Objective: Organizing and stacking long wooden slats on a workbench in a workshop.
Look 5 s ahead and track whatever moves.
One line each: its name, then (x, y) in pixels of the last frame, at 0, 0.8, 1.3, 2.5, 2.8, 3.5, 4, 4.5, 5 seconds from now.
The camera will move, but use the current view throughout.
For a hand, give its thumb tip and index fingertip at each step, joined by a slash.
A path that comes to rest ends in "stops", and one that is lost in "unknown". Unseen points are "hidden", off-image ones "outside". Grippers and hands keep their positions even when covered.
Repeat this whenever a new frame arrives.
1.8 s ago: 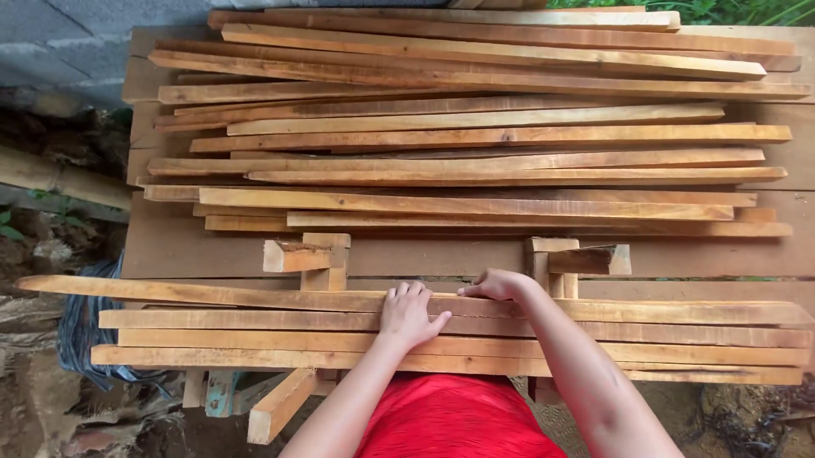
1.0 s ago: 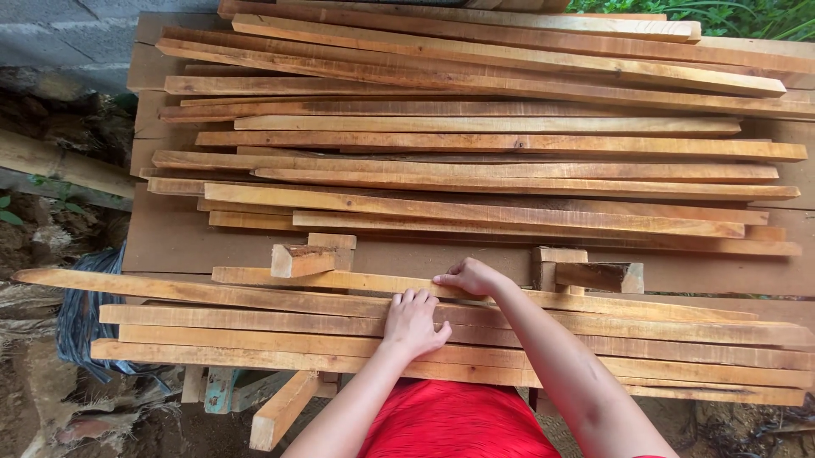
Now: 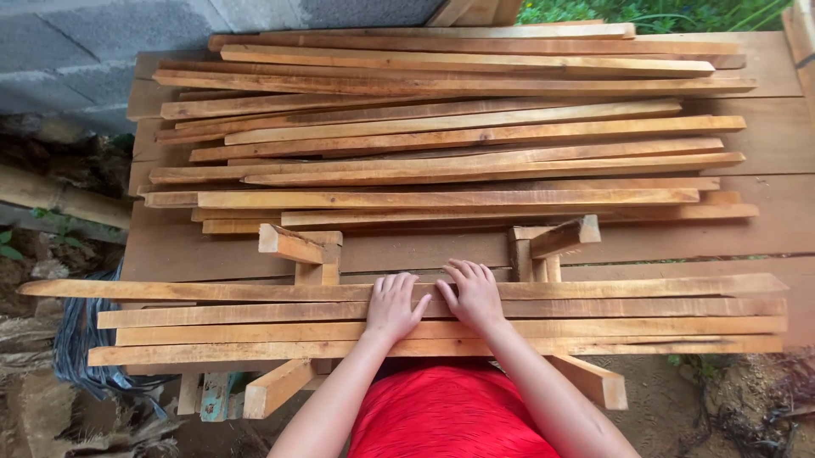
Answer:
left hand: (428, 298)/(413, 280) (404, 360)/(395, 309) (398, 361)/(396, 310) (402, 364)/(399, 314) (402, 364)/(400, 314) (406, 368)/(383, 289) (407, 361)/(388, 290) (413, 359)/(392, 289) (414, 361)/(393, 291)
right hand: (439, 285)/(448, 272) (434, 364)/(456, 302) (433, 364)/(454, 302) (408, 297)/(446, 298) (416, 297)/(433, 279) (409, 311)/(436, 285) (414, 333)/(440, 284) (414, 340)/(437, 290) (415, 341)/(439, 293)

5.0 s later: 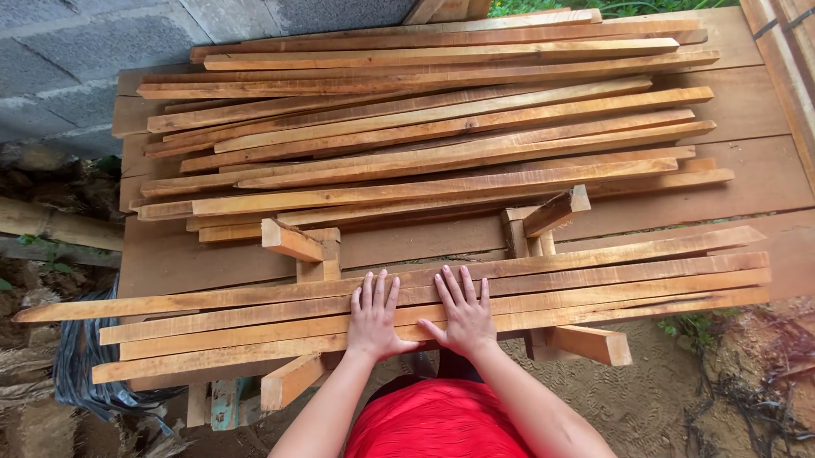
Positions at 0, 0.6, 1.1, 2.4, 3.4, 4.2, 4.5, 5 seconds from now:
left hand: (420, 344)/(394, 277) (397, 347)/(397, 354) (377, 317)/(392, 310) (221, 342)/(240, 335) (225, 332)/(250, 324) (182, 370)/(191, 367) (138, 356)/(138, 353) (113, 365)/(112, 357)
right hand: (420, 323)/(439, 275) (396, 292)/(422, 273) (393, 290)/(412, 269) (237, 303)/(269, 286) (220, 307)/(262, 293) (144, 318)/(148, 303) (73, 381)/(89, 362) (102, 364)/(118, 343)

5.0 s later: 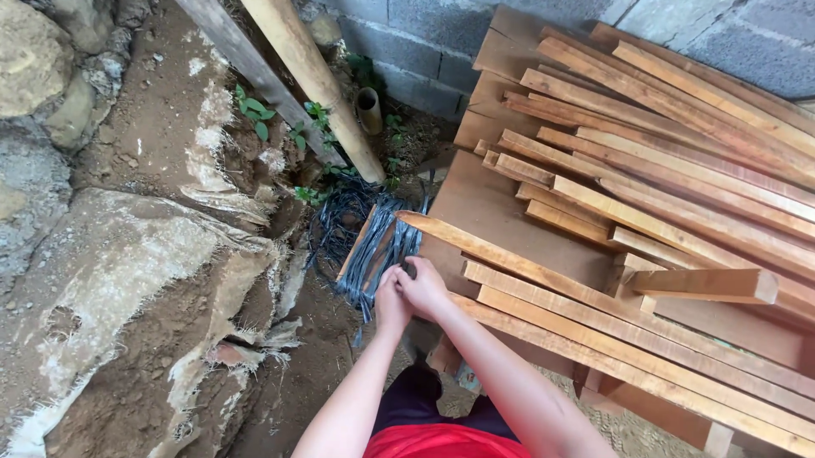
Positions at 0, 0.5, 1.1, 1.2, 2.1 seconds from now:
dark rubber tie strap: (405, 270) (457, 342) (616, 359) (621, 359) (570, 373)
left hand: (406, 279)/(401, 269) (422, 308)/(429, 316) (465, 326)/(479, 320) (473, 328)/(496, 322) (506, 354)/(510, 343)
right hand: (398, 272)/(409, 259) (435, 271)/(432, 258) (554, 269)/(553, 269) (546, 265)/(544, 279) (653, 349)/(630, 319)

